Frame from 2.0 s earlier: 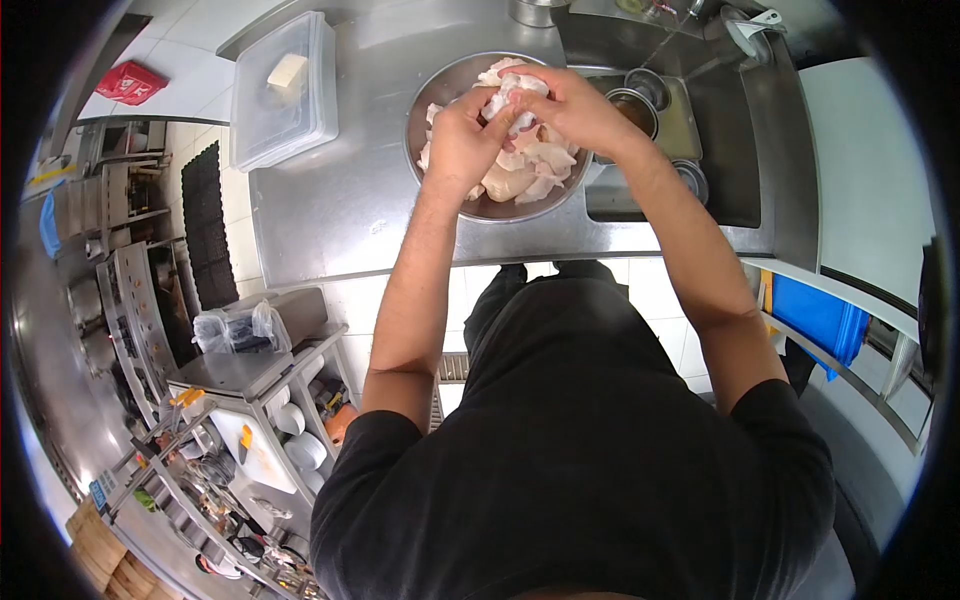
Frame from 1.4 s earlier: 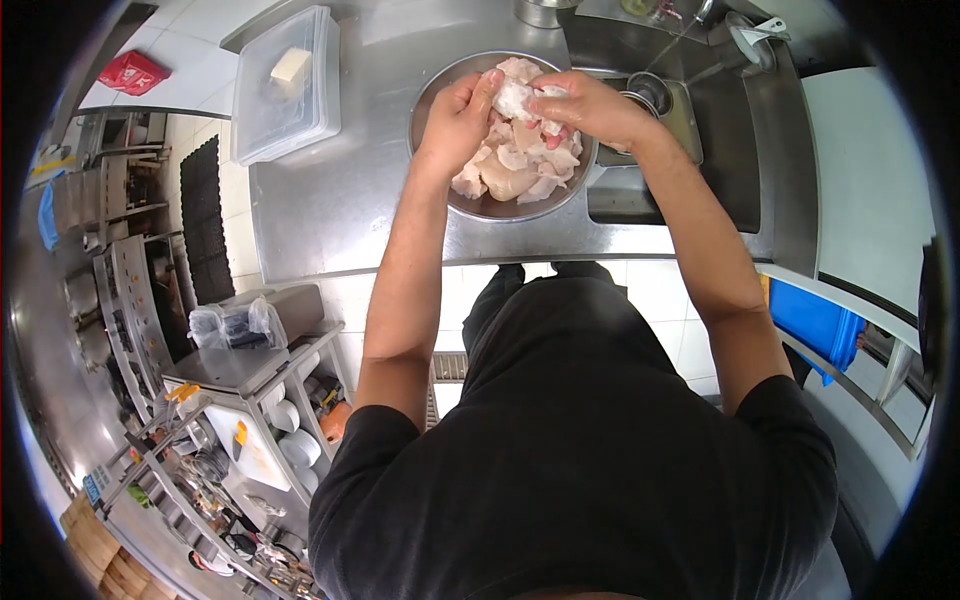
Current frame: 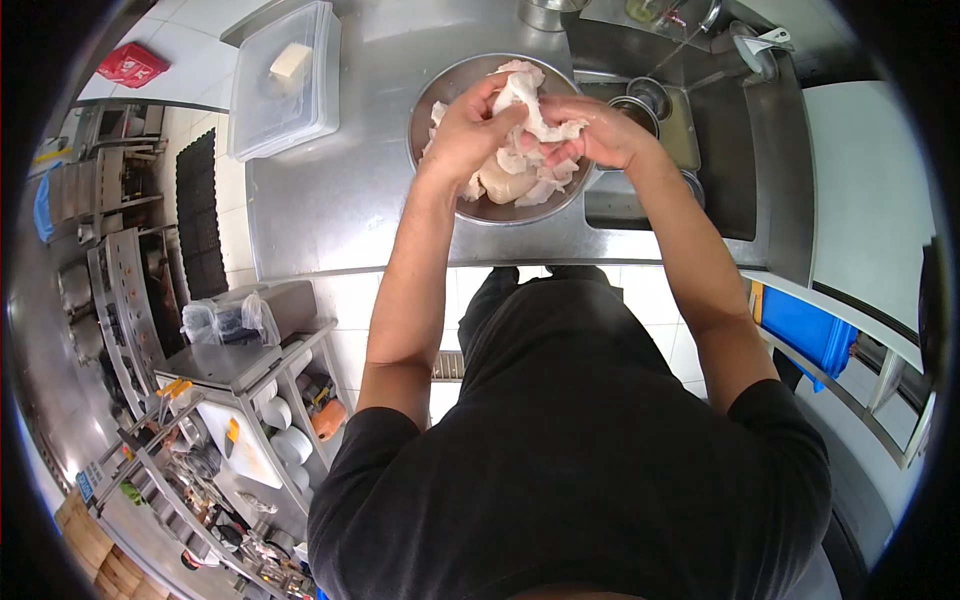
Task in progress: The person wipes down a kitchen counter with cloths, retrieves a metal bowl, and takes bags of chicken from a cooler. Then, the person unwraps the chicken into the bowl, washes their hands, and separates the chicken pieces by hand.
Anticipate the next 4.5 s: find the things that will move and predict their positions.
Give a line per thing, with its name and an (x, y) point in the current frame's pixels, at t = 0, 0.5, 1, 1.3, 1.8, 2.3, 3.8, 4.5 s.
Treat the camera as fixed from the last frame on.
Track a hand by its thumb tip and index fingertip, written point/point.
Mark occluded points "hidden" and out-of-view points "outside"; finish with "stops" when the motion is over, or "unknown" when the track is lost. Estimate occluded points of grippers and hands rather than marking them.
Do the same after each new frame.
pile of raw chicken pieces: (513, 159) (513, 159) (513, 159) (513, 159) (506, 137) (501, 136) (516, 161) (516, 161)
left hand: (526, 112)/(525, 82) (517, 110)/(515, 96) (503, 96)/(501, 74) (509, 92)/(514, 92) (479, 116)/(442, 85) (494, 125)/(461, 107) (518, 122)/(506, 105) (531, 119)/(524, 102)
right hand: (547, 104)/(526, 115) (534, 114)/(526, 117) (533, 99)/(528, 102) (537, 92)/(530, 99) (541, 120)/(549, 98) (498, 124)/(516, 104) (525, 101)/(516, 91) (540, 90)/(525, 106)

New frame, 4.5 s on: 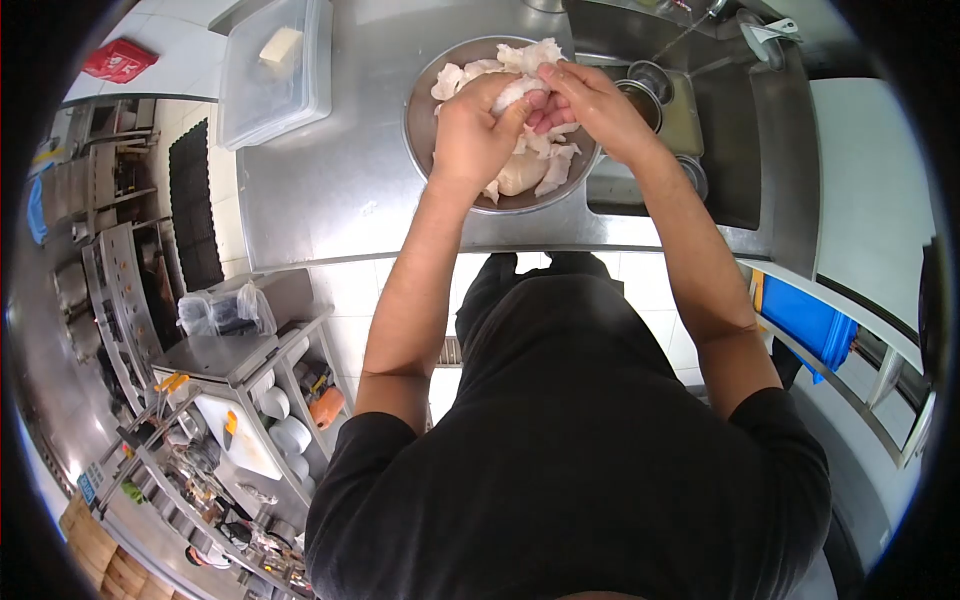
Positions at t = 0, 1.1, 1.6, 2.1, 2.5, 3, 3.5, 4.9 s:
pale chunk of raw chicken: (522, 82) (507, 57) (514, 50) (523, 36) (525, 32) (527, 34) (510, 39) hidden
left hand: (533, 100)/(525, 82) (519, 73)/(517, 59) (531, 89)/(505, 25) (516, 76)/(494, 34) (518, 72)/(498, 55) (528, 73)/(511, 55) (499, 52)/(507, 52) (499, 109)/(493, 97)
right hand: (543, 70)/(526, 87) (530, 60)/(521, 63) (530, 45)/(519, 48) (525, 57)/(512, 49) (523, 53)/(520, 65) (536, 57)/(527, 64) (539, 57)/(519, 58) (515, 114)/(510, 98)

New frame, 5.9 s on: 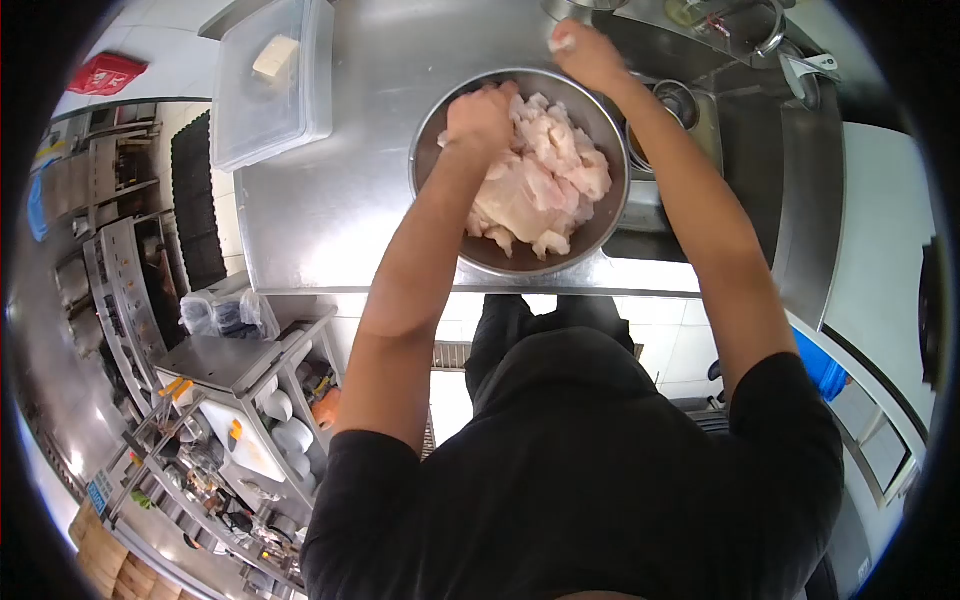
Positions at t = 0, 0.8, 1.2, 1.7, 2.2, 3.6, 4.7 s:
pile of raw chicken pieces: (533, 172) (524, 170) (521, 187) (521, 188) (506, 173) (498, 173) (496, 178)
left hand: (509, 118)/(507, 95) (486, 109)/(489, 108) (507, 167)/(463, 120) (485, 132)/(464, 119) (544, 228)/(499, 171) (461, 176)/(431, 154) (568, 205)/(545, 155)
right hand: (553, 48)/(553, 36) (504, 122)/(494, 110) (528, 151)/(535, 106) (505, 133)/(499, 114) (522, 162)/(544, 109) (545, 190)/(542, 154) (558, 149)/(555, 132)

